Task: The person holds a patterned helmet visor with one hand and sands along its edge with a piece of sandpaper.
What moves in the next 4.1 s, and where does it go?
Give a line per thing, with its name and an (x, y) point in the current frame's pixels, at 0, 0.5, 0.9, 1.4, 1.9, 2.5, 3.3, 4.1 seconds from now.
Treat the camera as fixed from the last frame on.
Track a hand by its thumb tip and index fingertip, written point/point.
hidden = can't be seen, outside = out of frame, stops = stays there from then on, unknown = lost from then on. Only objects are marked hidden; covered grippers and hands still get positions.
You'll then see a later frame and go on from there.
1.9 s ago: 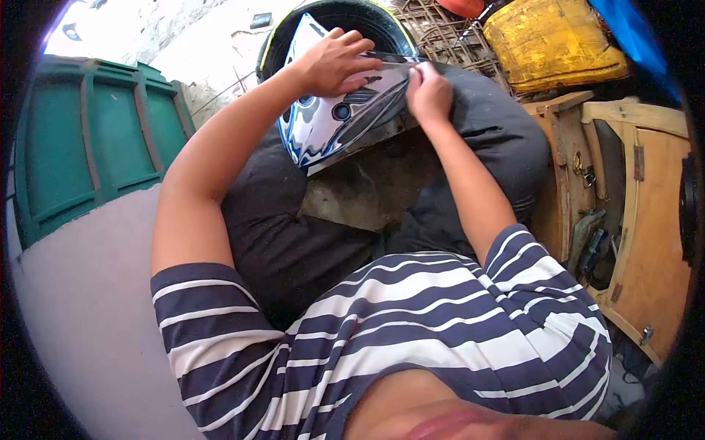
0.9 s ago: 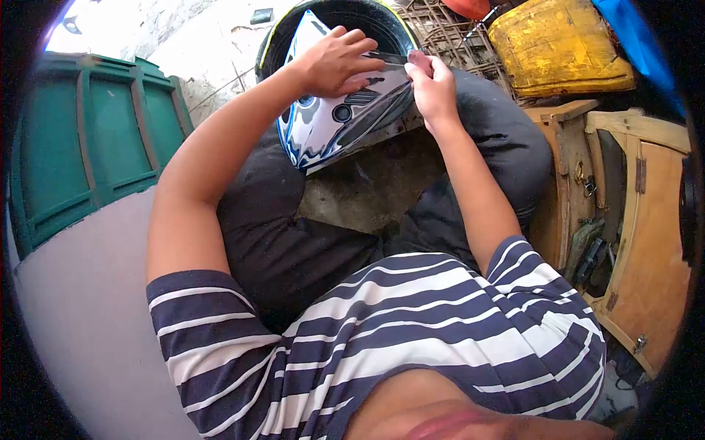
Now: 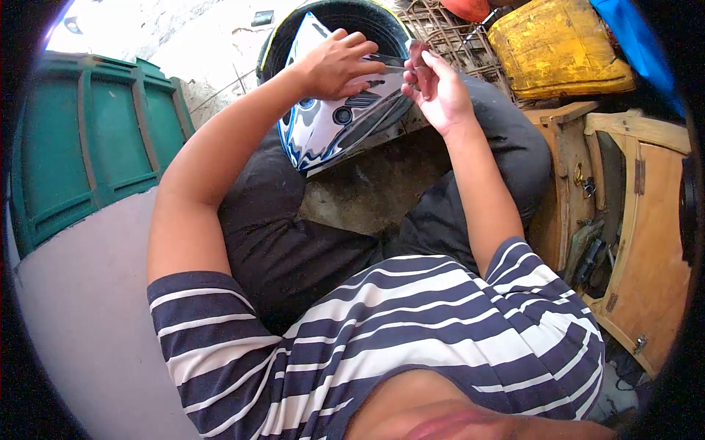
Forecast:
small piece of sandpaper: (421, 62) (427, 69) (421, 77) (412, 82) (415, 76) (409, 80) (413, 78) (418, 75)
right hand: (424, 56)/(416, 53) (425, 70)/(427, 67) (410, 76)/(414, 71) (404, 81)/(405, 76) (407, 78)/(409, 77) (404, 79)/(404, 77) (409, 79)/(407, 78) (412, 79)/(409, 76)

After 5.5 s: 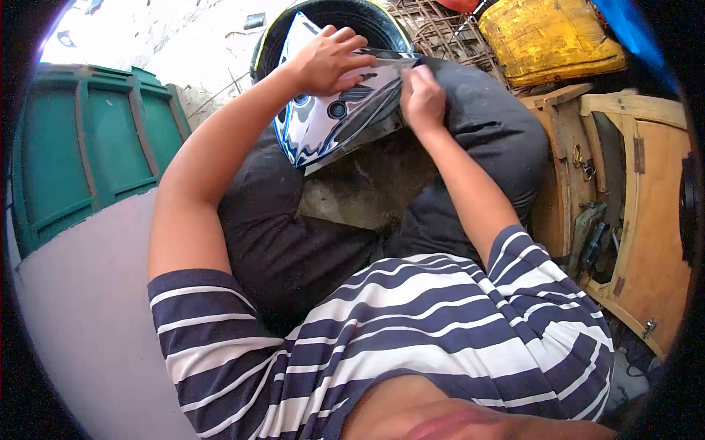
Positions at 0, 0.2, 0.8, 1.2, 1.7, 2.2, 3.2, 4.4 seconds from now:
small piece of sandpaper: (410, 73) (412, 71) (412, 71) (398, 81) (419, 67) (410, 70) (406, 66) (396, 72)
right hand: (403, 78)/(401, 75) (408, 73)/(406, 70) (408, 71)/(406, 69) (395, 82)/(397, 85) (417, 62)/(415, 64) (407, 68)/(408, 70) (397, 69)/(396, 70) (392, 73)/(392, 76)

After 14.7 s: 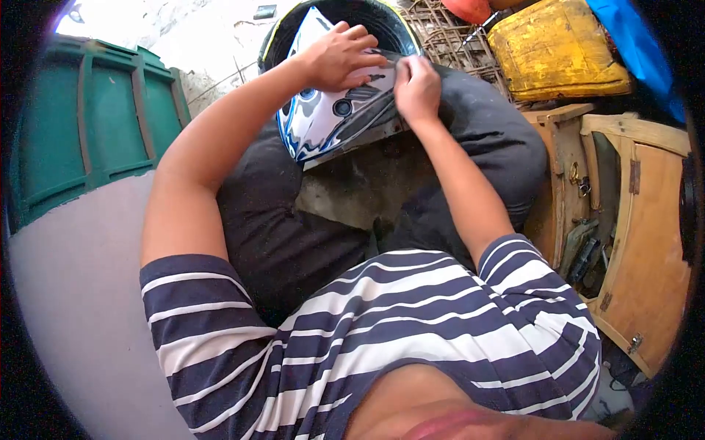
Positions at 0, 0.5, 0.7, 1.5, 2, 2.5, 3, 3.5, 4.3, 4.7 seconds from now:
small piece of sandpaper: (405, 64) (392, 80) (402, 66) (398, 76) (403, 67) (399, 78) (410, 71) (421, 70) (405, 75) (404, 78)
right hand: (399, 63)/(403, 65) (388, 80)/(392, 82) (395, 66)/(399, 69) (393, 75)/(396, 77) (397, 66)/(400, 67) (397, 75)/(399, 77) (404, 68)/(406, 69) (417, 65)/(419, 69) (402, 75)/(403, 77) (402, 74)/(406, 78)

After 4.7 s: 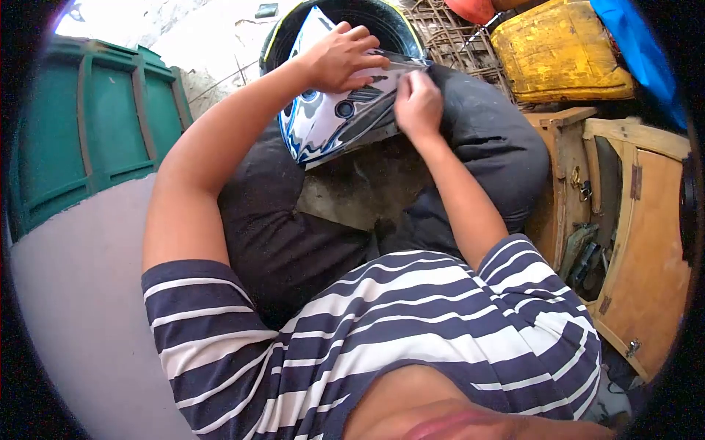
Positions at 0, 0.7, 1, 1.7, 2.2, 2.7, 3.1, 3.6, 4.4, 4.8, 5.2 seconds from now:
small piece of sandpaper: (407, 79) (425, 71) (421, 71) (419, 71) (407, 76) (416, 72) (415, 71) (401, 77) (407, 70) stops
right hand: (405, 75)/(409, 79) (421, 65)/(422, 69) (417, 68)/(419, 72) (416, 66)/(418, 69) (403, 75)/(406, 77) (408, 70)/(413, 73) (409, 70)/(413, 73) (398, 76)/(402, 78) (400, 70)/(404, 72) stops

